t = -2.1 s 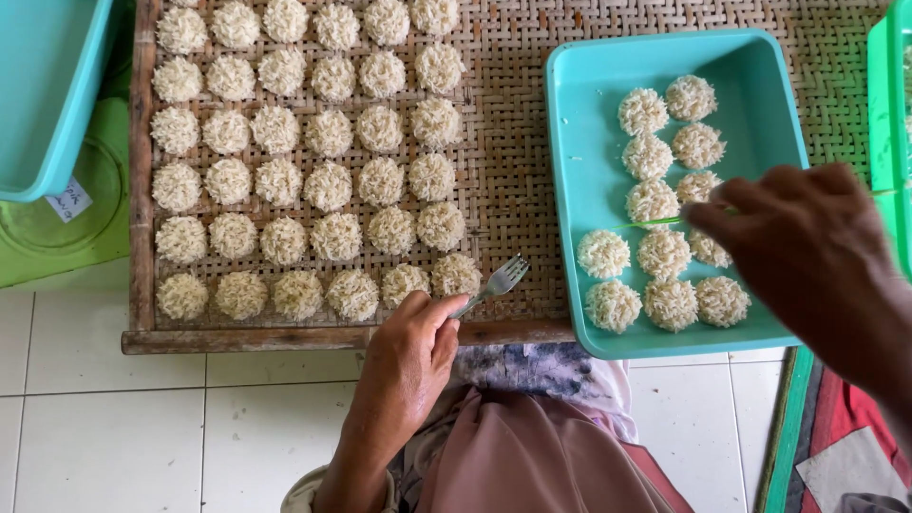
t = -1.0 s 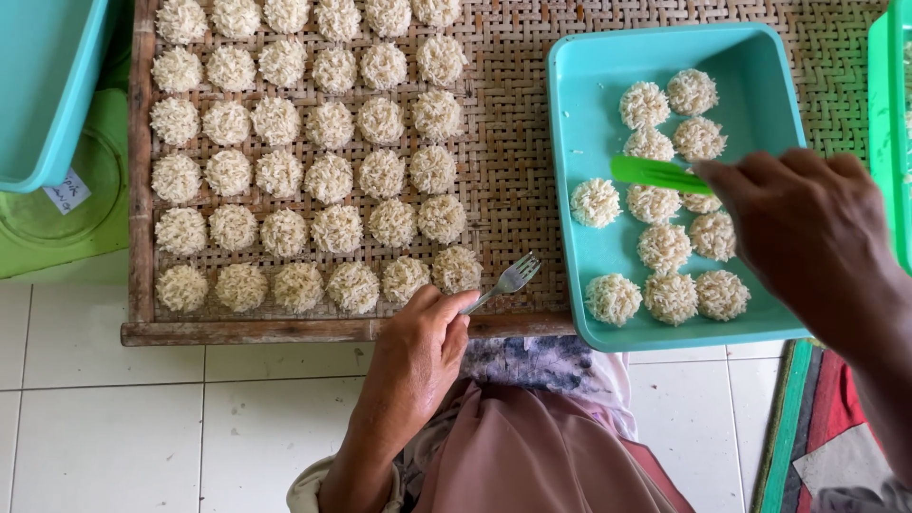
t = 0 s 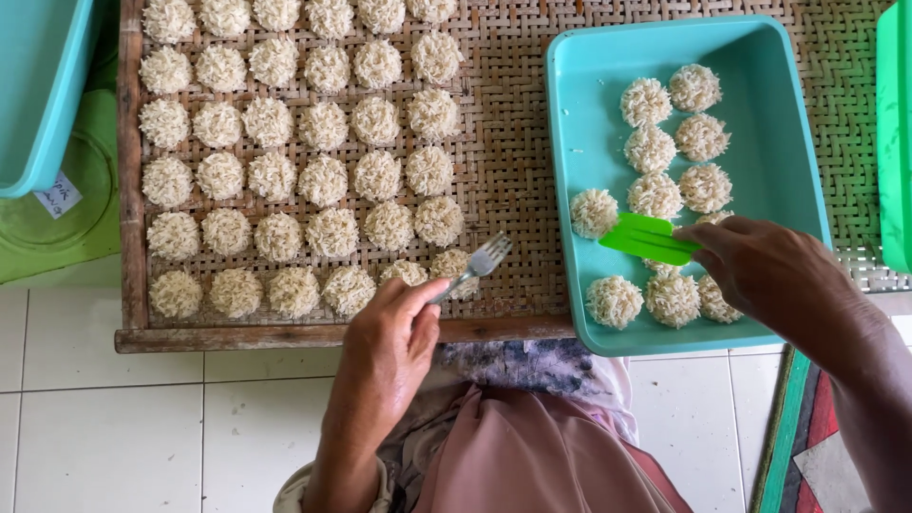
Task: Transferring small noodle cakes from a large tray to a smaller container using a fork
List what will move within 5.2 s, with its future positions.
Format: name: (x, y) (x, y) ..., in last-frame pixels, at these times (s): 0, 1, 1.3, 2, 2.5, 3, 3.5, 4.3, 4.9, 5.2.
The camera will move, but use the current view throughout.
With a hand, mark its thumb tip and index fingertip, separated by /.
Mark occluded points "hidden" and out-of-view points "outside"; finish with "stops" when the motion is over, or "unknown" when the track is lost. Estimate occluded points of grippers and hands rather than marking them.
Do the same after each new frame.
small metal fork: (476, 266) (390, 265) (386, 274) (470, 296) (440, 338) (444, 335) (441, 334) (442, 329) (444, 326) (455, 330)
green plastic spatula: (678, 245) (602, 256) (561, 259) (533, 242) (539, 241) (495, 274) (491, 260) (488, 247) (516, 255) (512, 226)
round white noodle cake: (593, 212) (527, 275) (502, 289) (487, 283) (492, 274) stops
left hand: (437, 313)/(445, 282) (360, 313)/(361, 280) (357, 321)/(362, 288) (435, 343)/(453, 301) (407, 381)/(425, 343) (409, 374)/(428, 339) (412, 375)/(425, 337) (413, 369)/(429, 331) (415, 366)/(429, 329) (425, 375)/(439, 334)
right hand: (704, 258)/(684, 234) (632, 253)/(600, 243) (582, 247)/(557, 246) (574, 224)/(523, 234) (591, 238)/(542, 222) (554, 267)/(527, 257) (539, 239)/(513, 241) (530, 227)/(512, 231) (562, 237)/(515, 237) (568, 197)/(533, 203)

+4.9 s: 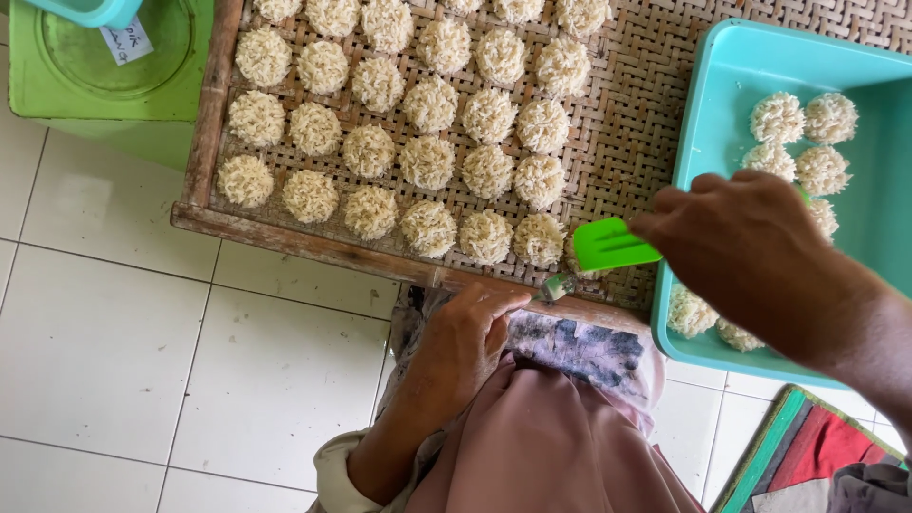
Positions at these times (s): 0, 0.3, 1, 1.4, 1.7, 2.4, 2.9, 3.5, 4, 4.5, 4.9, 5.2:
small metal fork: (543, 294) (553, 301) (549, 295) (545, 294) (546, 294) (637, 297) (646, 303) (653, 305) (633, 288) (587, 261) (539, 219) (557, 224)
green plastic spatula: (638, 241) (645, 208) (630, 238) (651, 266) (653, 265) (816, 330) (810, 296) (834, 321) (796, 308) (748, 313) (719, 206) (675, 186)
round white noodle cake: (691, 311) (691, 311) (691, 311) (691, 311) (691, 311) (691, 311) (691, 311) (691, 311) (691, 311) (683, 332) (650, 217) (611, 209)
left hand: (501, 326)/(526, 293) (508, 337)/(535, 301) (506, 328)/(529, 297) (508, 327)/(529, 298) (510, 326)/(530, 298) (578, 328)/(607, 299) (591, 332)/(619, 307) (592, 333)/(624, 310) (577, 324)/(606, 291) (540, 301)/(565, 266) (495, 267)/(517, 226) (514, 264)/(535, 228)
right hand: (701, 235)/(644, 220) (725, 194)/(681, 190) (712, 256)/(639, 241) (728, 276)/(679, 260) (729, 285)/(679, 260) (867, 354)/(840, 318) (870, 333)/(842, 291) (897, 356)/(864, 318) (857, 324)/(812, 293) (771, 313)/(741, 301) (761, 213)/(729, 195) (705, 187)/(675, 172)

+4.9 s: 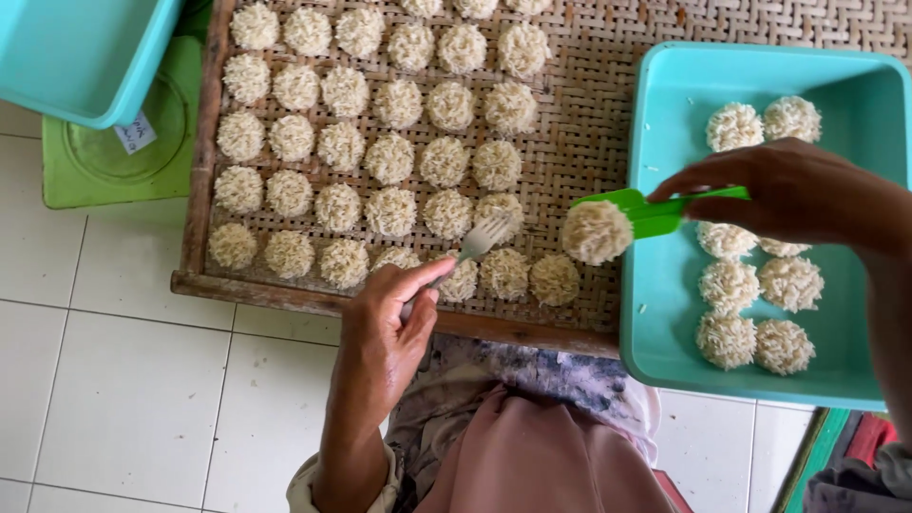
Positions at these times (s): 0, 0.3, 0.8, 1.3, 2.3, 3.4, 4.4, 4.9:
small metal fork: (469, 249) (493, 251) (535, 242) (463, 234) (463, 230) (593, 235) (640, 217) (701, 139)
green plastic spatula: (658, 212) (614, 199) (593, 189) (598, 188) (583, 186) (869, 117) (864, 119) (870, 95)
round white noodle cake: (597, 231) (559, 228) (544, 225) (541, 221) (547, 209) (594, 210) (594, 210) hidden
left hand: (437, 298)/(448, 258) (461, 292)/(473, 258) (502, 278)/(518, 247) (437, 277)/(445, 242) (439, 274)/(448, 239) (546, 278)/(566, 244) (597, 259)/(603, 226) (657, 179)/(666, 154)
right hand: (696, 214)/(666, 201) (640, 197)/(611, 187) (644, 168)/(599, 167) (675, 165)/(614, 158) (656, 177)/(602, 181) outside/(901, 93) outside/(897, 102) outside/(900, 66)

